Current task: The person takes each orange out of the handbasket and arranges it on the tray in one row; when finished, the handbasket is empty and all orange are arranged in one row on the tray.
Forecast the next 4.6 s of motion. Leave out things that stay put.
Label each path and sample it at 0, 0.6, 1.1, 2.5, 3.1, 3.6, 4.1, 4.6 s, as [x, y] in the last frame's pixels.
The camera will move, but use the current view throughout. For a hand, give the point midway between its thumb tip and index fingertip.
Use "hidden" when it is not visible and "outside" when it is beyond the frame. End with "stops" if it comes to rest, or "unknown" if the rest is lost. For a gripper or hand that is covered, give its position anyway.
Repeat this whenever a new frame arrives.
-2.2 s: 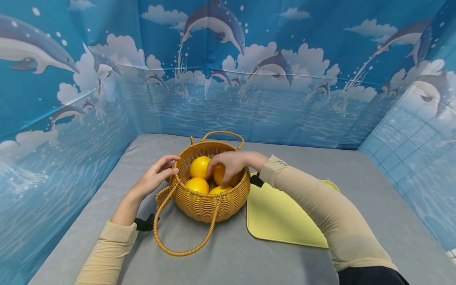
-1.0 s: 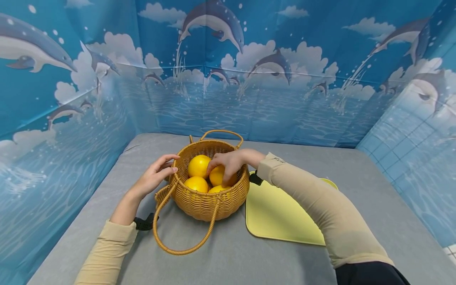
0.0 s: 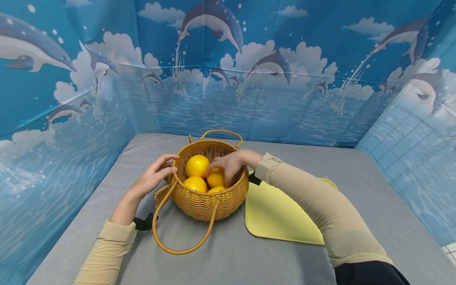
yellow orange: [217, 177] [217, 176] [218, 177] [226, 161] [252, 156] [270, 159] [267, 169] [263, 174]
right hand: [222, 182] [222, 180] [223, 181] [231, 160] [259, 155] [279, 157] [272, 166] [269, 170]

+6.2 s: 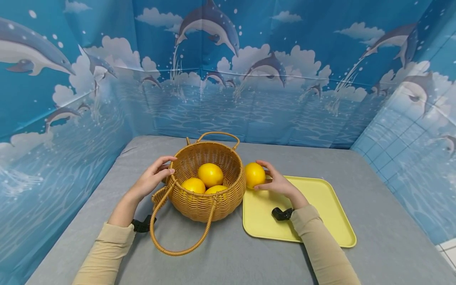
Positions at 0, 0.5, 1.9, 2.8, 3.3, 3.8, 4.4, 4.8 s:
right hand: [263, 174] [263, 174] [268, 165] [220, 160] [213, 167] [214, 173] stops

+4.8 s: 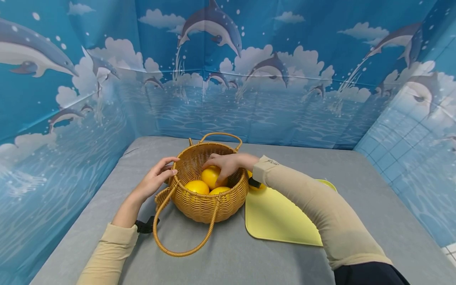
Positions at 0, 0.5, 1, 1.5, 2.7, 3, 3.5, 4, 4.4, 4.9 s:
yellow orange: [213, 177] [212, 178] [212, 178] [212, 177] [243, 152] [270, 152] [288, 161] [287, 172] [285, 179] [283, 179]
right hand: [215, 177] [215, 177] [215, 178] [216, 178] [252, 150] [281, 149] [298, 156] [294, 166] [292, 171] [290, 171]

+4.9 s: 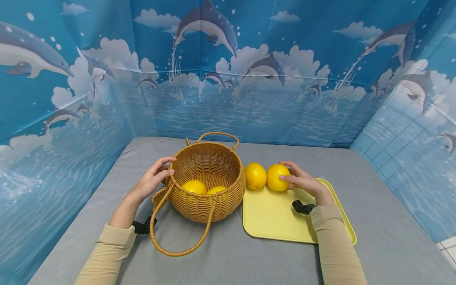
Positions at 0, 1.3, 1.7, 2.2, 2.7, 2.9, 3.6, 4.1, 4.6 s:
right hand: [287, 170] [286, 173] [290, 166] [281, 154] [248, 148] [234, 149] [202, 158] [195, 166] [192, 169]

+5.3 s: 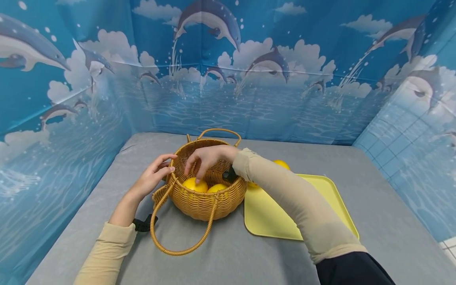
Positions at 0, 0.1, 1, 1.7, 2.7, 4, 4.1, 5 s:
yellow orange: [195, 186] [195, 186] [194, 185] [196, 184] [198, 184] [202, 181] [202, 181] [200, 176]

